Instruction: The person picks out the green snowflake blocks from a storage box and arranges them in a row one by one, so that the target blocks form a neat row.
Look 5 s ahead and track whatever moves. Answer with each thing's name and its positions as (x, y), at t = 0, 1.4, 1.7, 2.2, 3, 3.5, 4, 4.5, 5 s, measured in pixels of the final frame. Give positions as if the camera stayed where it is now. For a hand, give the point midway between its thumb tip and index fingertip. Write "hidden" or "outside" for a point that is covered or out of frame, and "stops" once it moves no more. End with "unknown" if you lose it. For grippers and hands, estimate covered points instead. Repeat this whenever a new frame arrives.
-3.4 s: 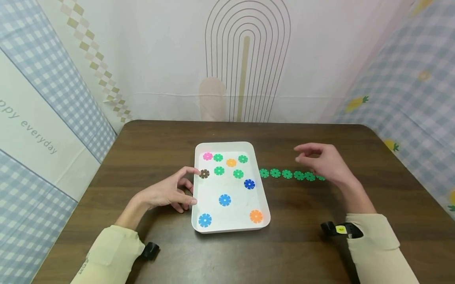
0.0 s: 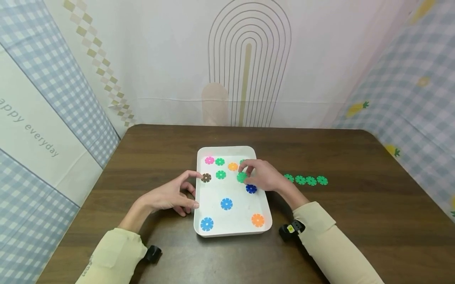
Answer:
green snowflake block: (242, 177) (244, 171) (244, 169) (250, 166) (263, 168) (275, 171) (284, 173) (293, 173) (308, 172)
right hand: (243, 177) (245, 171) (246, 169) (253, 166) (265, 168) (277, 171) (286, 174) (296, 173) (310, 172)

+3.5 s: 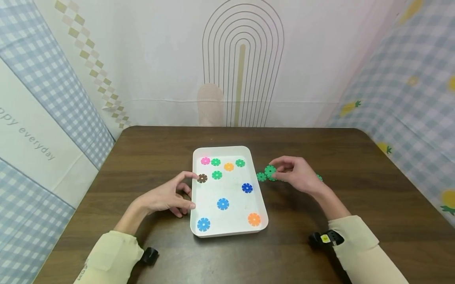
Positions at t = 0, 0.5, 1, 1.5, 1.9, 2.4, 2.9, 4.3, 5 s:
green snowflake block: (270, 170) (279, 172) (288, 172) (302, 171) (311, 169) (324, 169) (328, 173) (328, 178) (328, 179)
right hand: (272, 171) (281, 173) (291, 172) (305, 170) (313, 168) (326, 169) (331, 172) (331, 176) (333, 176)

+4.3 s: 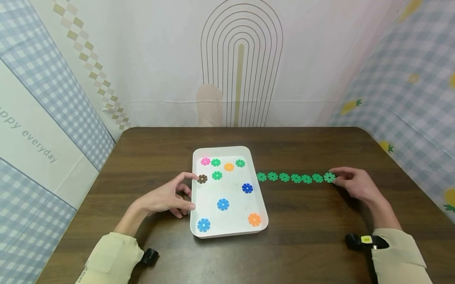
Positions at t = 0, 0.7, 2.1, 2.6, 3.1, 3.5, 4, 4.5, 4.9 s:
right hand: (332, 176) (334, 175) (286, 151) (259, 153) (236, 156) (225, 157) (218, 160) (218, 170) (219, 174)

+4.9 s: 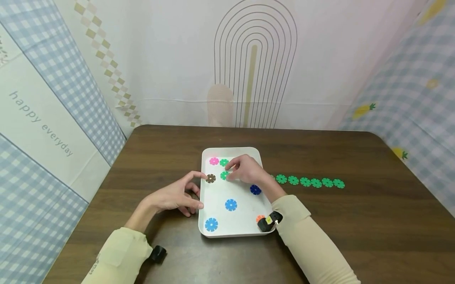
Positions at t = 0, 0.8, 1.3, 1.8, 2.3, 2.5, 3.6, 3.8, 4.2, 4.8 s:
green snowflake block: (225, 175) (225, 176) (224, 176) (222, 173) (223, 164) (224, 162) (271, 166) (281, 167) (300, 170) (331, 174)
right hand: (227, 175) (227, 175) (226, 175) (225, 172) (225, 164) (227, 162) (273, 165) (284, 167) (304, 170) (333, 173)

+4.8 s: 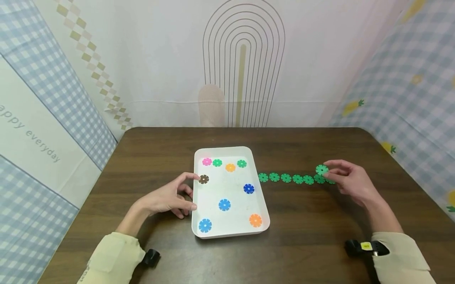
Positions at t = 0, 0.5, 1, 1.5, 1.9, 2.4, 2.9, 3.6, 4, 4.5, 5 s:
green snowflake block: (322, 170) (337, 174) (344, 177) (343, 178) stops
right hand: (324, 170) (338, 173) (345, 177) (346, 177) (346, 178) (346, 178) (334, 161) (266, 155) (251, 157) (247, 159) (244, 162)

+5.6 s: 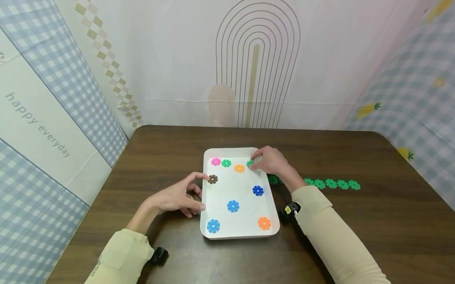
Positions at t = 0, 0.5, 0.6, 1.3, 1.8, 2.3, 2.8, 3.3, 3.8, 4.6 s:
green snowflake block: (250, 165) (252, 165) (252, 165) (250, 167) (251, 164) (260, 157) (273, 162) (290, 169) (305, 172) (347, 172)
right hand: (252, 163) (251, 165) (251, 165) (250, 166) (250, 163) (260, 157) (274, 162) (291, 169) (305, 173) (348, 171)

